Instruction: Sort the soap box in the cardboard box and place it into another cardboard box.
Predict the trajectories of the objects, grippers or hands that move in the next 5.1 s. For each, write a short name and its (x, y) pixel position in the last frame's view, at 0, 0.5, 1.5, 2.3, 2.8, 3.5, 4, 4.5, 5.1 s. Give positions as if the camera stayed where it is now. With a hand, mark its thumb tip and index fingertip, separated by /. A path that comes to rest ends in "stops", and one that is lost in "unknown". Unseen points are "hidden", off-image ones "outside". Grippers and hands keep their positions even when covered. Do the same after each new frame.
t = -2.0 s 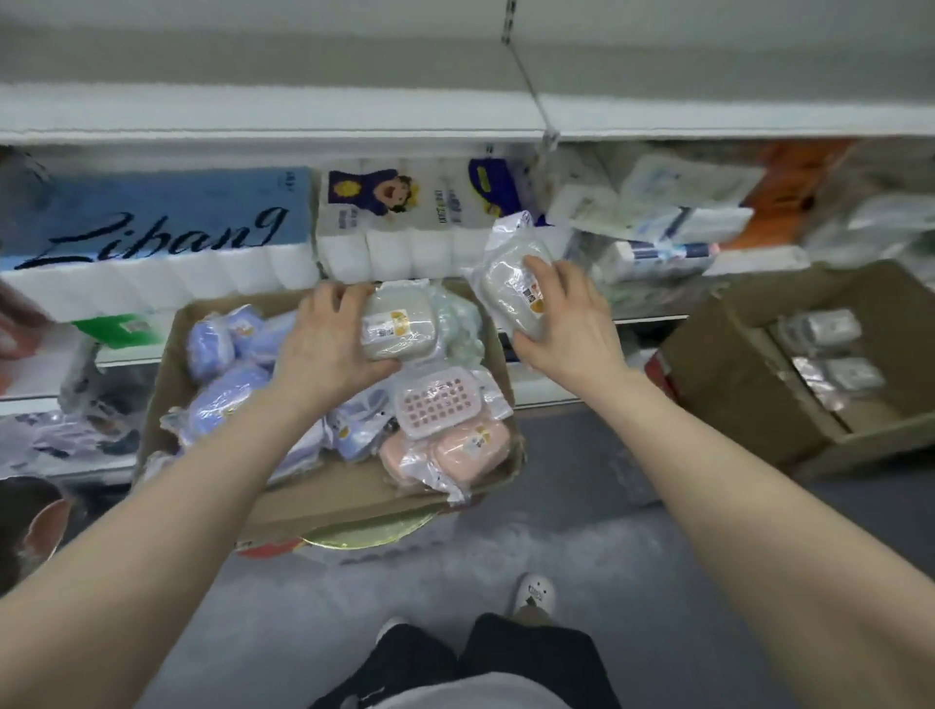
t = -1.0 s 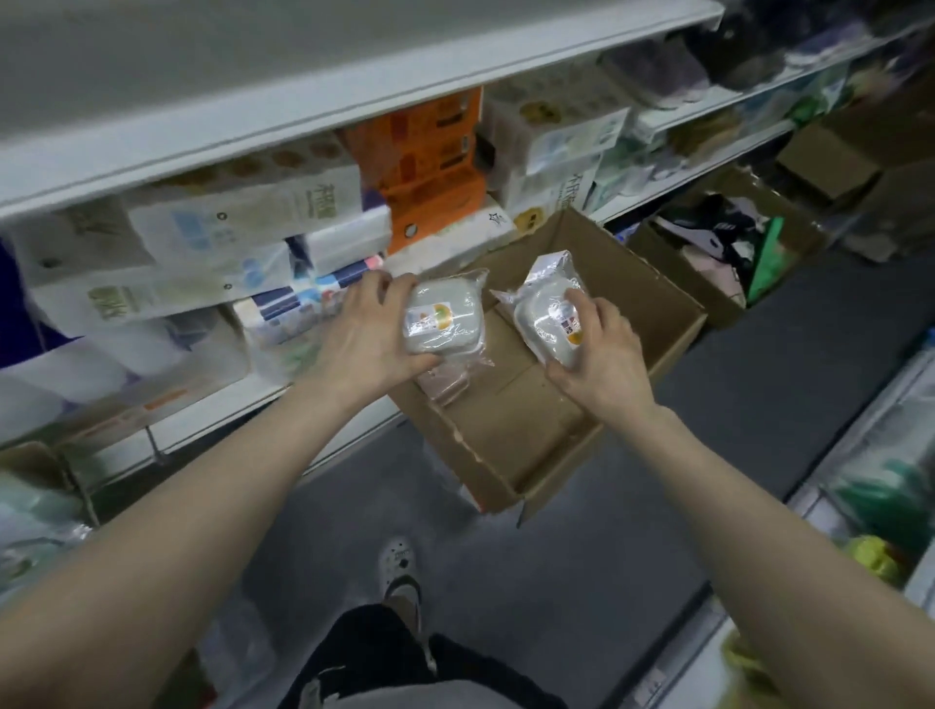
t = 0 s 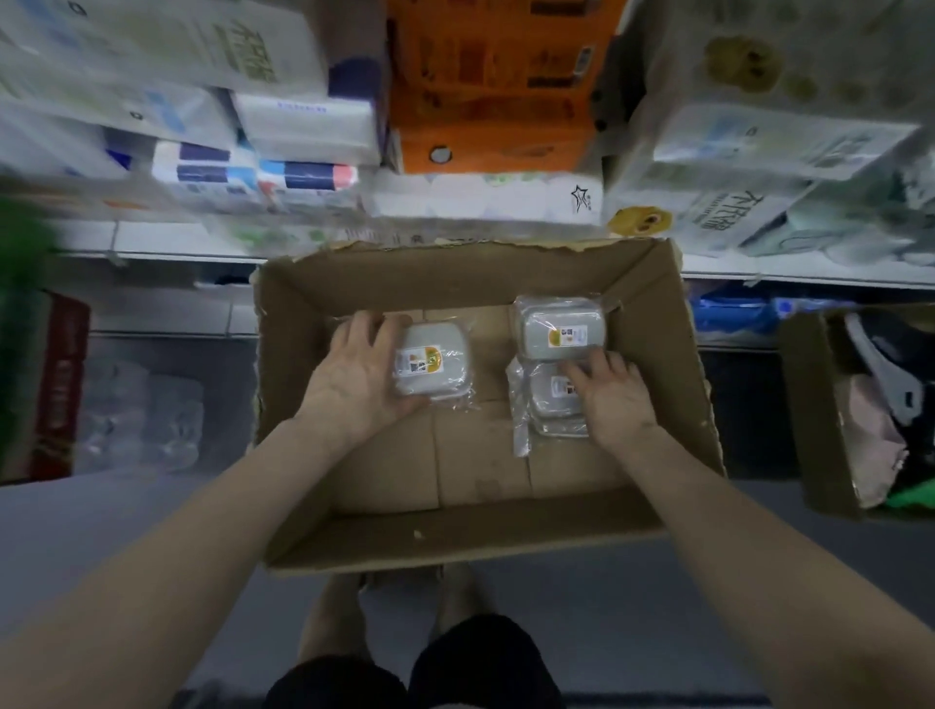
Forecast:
grey wrapped soap box: (430, 360) (519, 379) (504, 376) stops
left hand: (423, 404)/(399, 322) (508, 423)/(501, 333) (451, 312)/(451, 228) outside outside outside outside outside outside
right hand: (593, 413)/(566, 362) (522, 422)/(523, 328) (582, 335)/(569, 258) outside outside outside outside outside outside

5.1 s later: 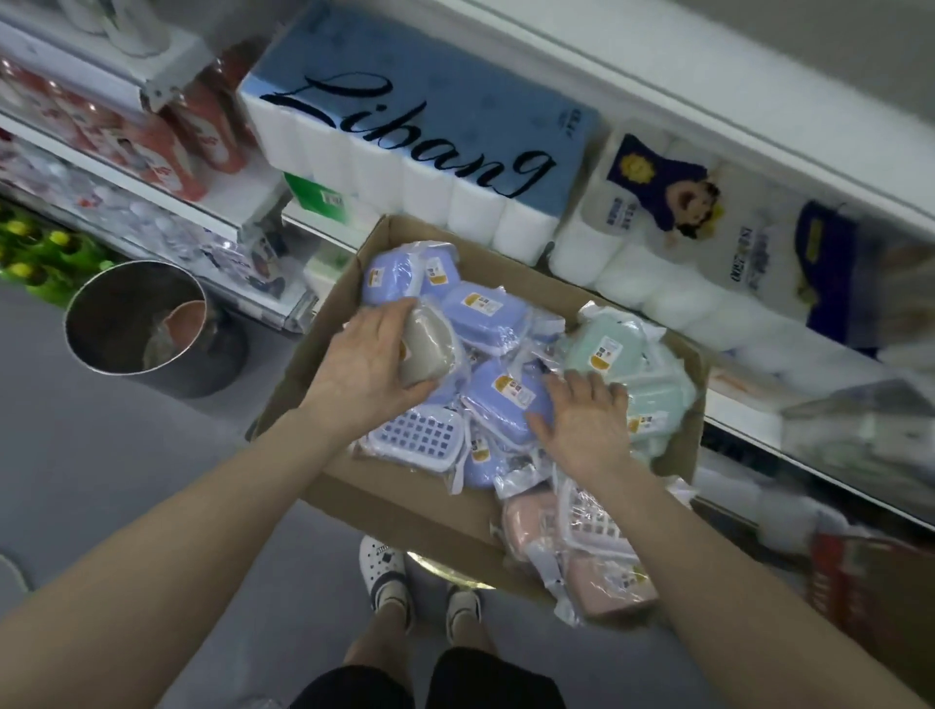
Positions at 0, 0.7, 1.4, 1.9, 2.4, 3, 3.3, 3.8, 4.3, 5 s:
grey wrapped soap box: (427, 345) (489, 376) (503, 425) (504, 429) (511, 431) (761, 523) outside outside outside outside
pink wrapped soap box: (593, 519) (593, 519) (571, 537) (620, 465) (617, 454) outside outside outside outside outside
green wrapped soap box: (653, 405) (599, 362) (607, 366) stops
left hand: (437, 381)/(406, 304) (506, 411)/(483, 332) (510, 472)/(492, 386) (514, 472)/(500, 393) (507, 478)/(501, 400) (729, 575)/(769, 479) outside outside outside outside
right hand: (531, 415)/(555, 392) (586, 404)/(614, 334) (588, 555)/(600, 498) (608, 533)/(642, 472) (605, 489)/(665, 435) (911, 642)/outside outside outside outside outside

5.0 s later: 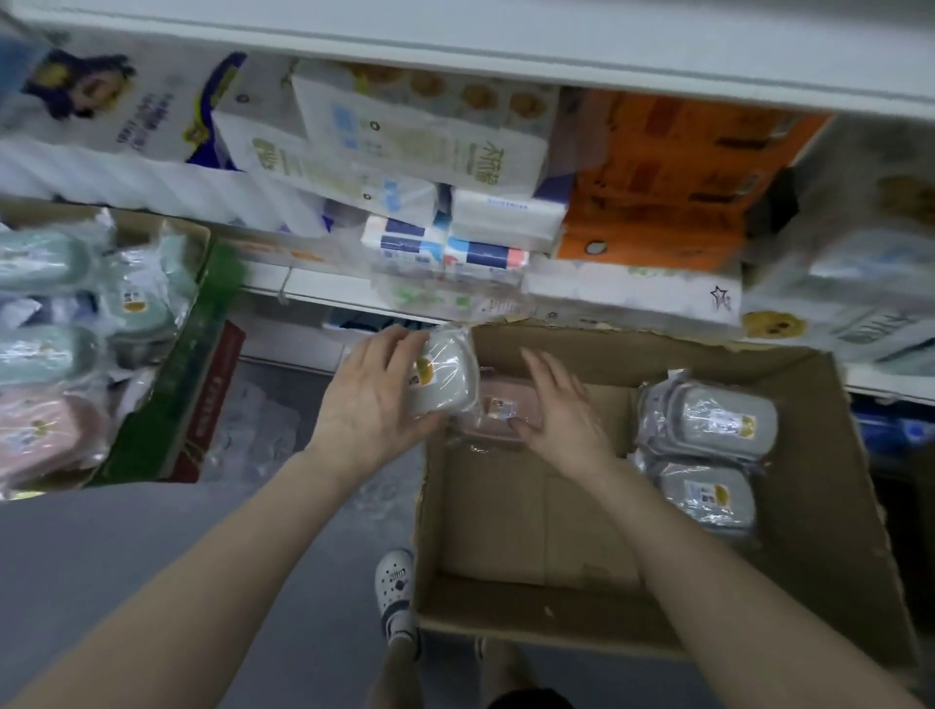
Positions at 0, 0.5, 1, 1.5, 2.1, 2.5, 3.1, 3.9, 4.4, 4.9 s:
grey wrapped soap box: (440, 371) (653, 467) (711, 484) (732, 498) stops
pink wrapped soap box: (41, 436) (41, 436) (41, 436) (41, 436) (41, 436) (41, 436) (56, 427) outside outside outside
pink wrapped soap box: (19, 420) (19, 420) (19, 420) (19, 420) (19, 420) (19, 420) (19, 420) (4, 429) outside outside
left hand: (444, 419)/(420, 338) (626, 475)/(651, 372) (589, 407)/(594, 324) (569, 394)/(579, 321) (253, 436)/(242, 380) (10, 474)/(14, 446) (41, 464)/(23, 397) outside outside outside
right hand: (508, 423)/(524, 348) (657, 517)/(676, 427) (766, 544)/(745, 480) (719, 455)/(731, 398) (396, 364)/(373, 303) (143, 382)/(121, 329) (45, 365)/(29, 339) (6, 447)/outside outside outside

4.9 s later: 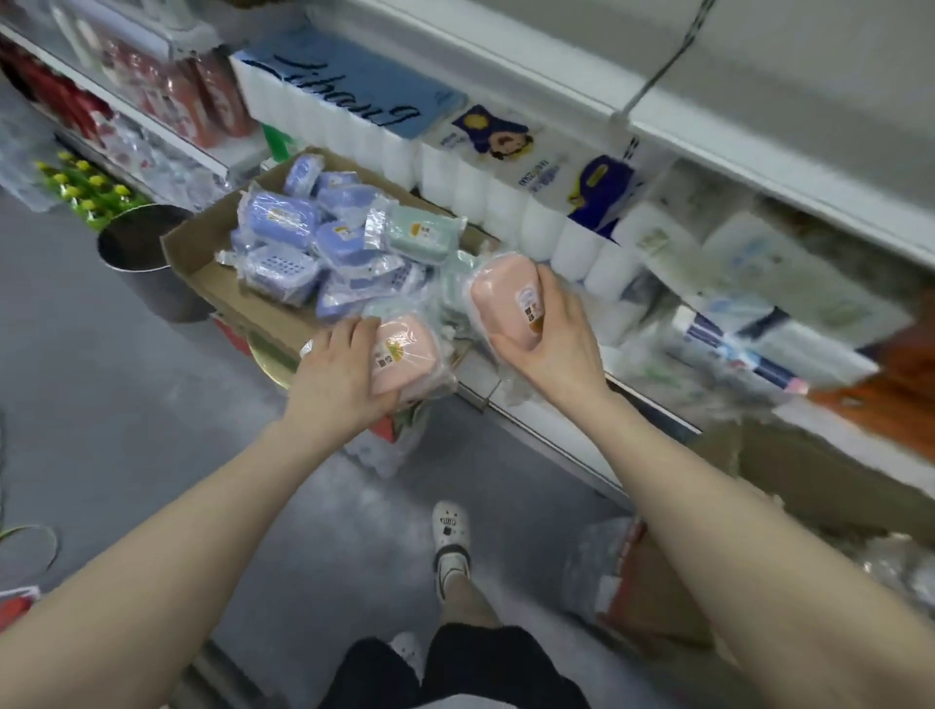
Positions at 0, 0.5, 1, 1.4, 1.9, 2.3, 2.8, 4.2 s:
pink wrapped soap box: (400, 354) (659, 460) (721, 468) (697, 457) (826, 498) (826, 584) (685, 551) hidden
pink wrapped soap box: (507, 298) (849, 510) (812, 517) (730, 479) (752, 487) (771, 493) stops
left hand: (411, 382)/(368, 335) (664, 500)/(630, 425) (718, 508)/(701, 437) (691, 494)/(683, 428) (798, 517)/(802, 450) (759, 529)/(760, 466) (718, 527)/(720, 479) (373, 432)/(364, 399)
right hand: (492, 331)/(543, 265) (811, 539)/(915, 503) (813, 554)/(847, 496) (754, 526)/(756, 481) (840, 546)/(845, 449) (859, 634)/(845, 559) (716, 608)/(701, 557) (476, 379)/(481, 339)

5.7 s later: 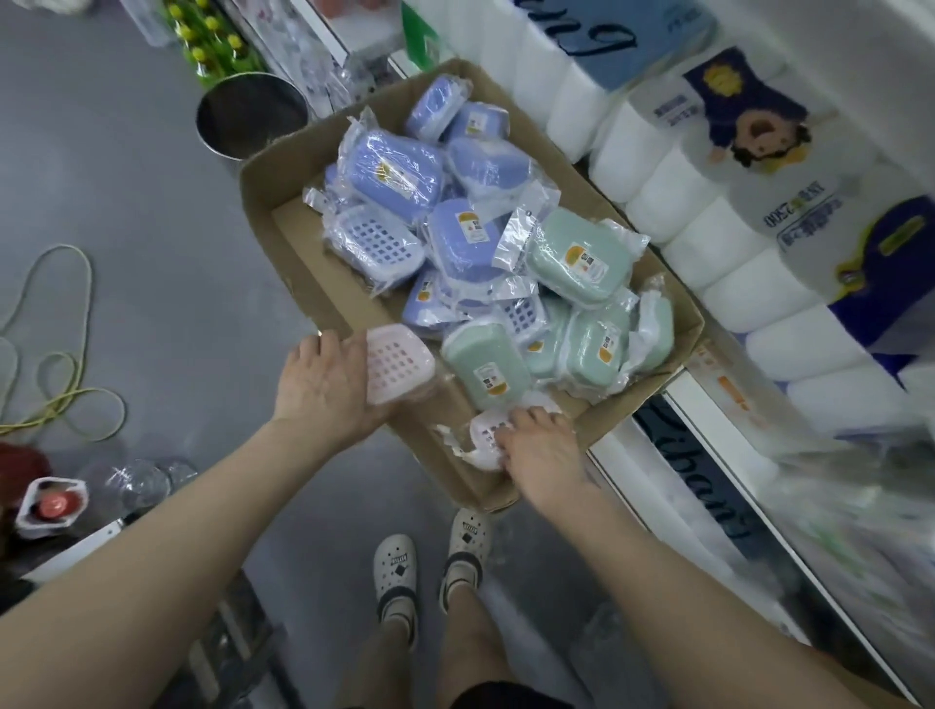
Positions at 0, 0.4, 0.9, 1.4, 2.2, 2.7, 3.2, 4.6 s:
pink wrapped soap box: (394, 364) (400, 358) (424, 380) (427, 388) outside outside outside outside
pink wrapped soap box: (497, 433) (533, 414) (532, 394) (550, 393) outside outside outside hidden
left hand: (403, 394)/(356, 333) (405, 395)/(371, 336) (431, 416)/(407, 369) (438, 431)/(399, 363) outside outside outside outside
right hand: (503, 454)/(500, 438) (571, 350)/(561, 369) (520, 392)/(548, 364) (553, 441)/(584, 349) outside outside outside outside

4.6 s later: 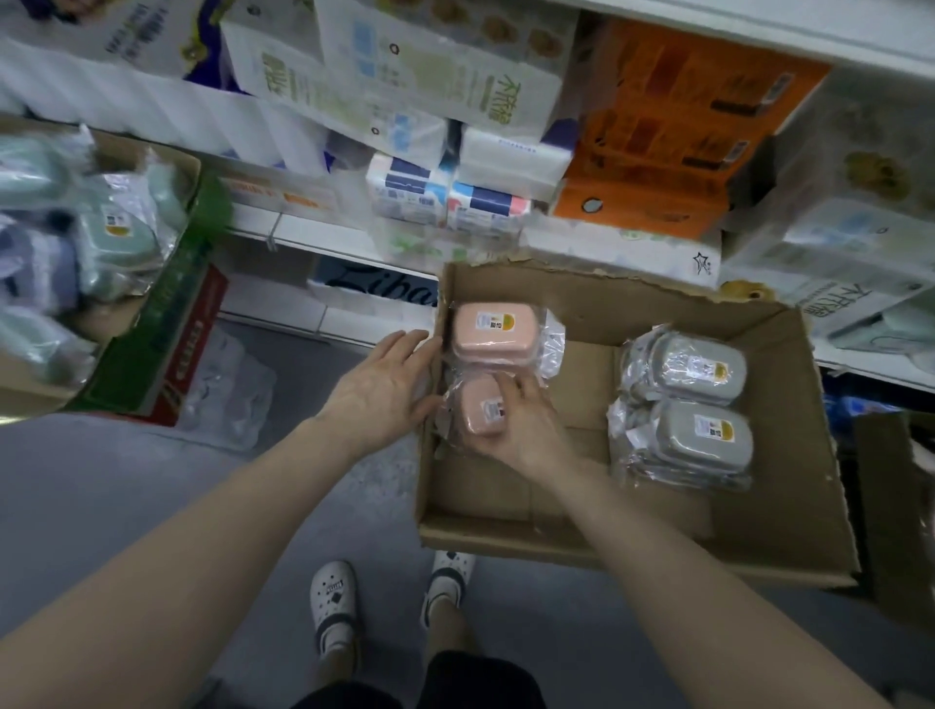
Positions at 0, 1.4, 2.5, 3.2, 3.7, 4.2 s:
pink wrapped soap box: (481, 405) hidden hidden hidden (258, 406) hidden
green wrapped soap box: (41, 345) (41, 345) (35, 334) outside outside (243, 311)
green wrapped soap box: (26, 168) (26, 168) outside outside (80, 197) (421, 322)
left hand: (439, 397)/(434, 335) (141, 369)/(120, 310) (23, 326)/outside outside outside (238, 369)/(205, 232)
right hand: (467, 438)/(494, 373) (246, 299)/(245, 242) outside outside (30, 247)/(85, 154) (360, 372)/(462, 313)

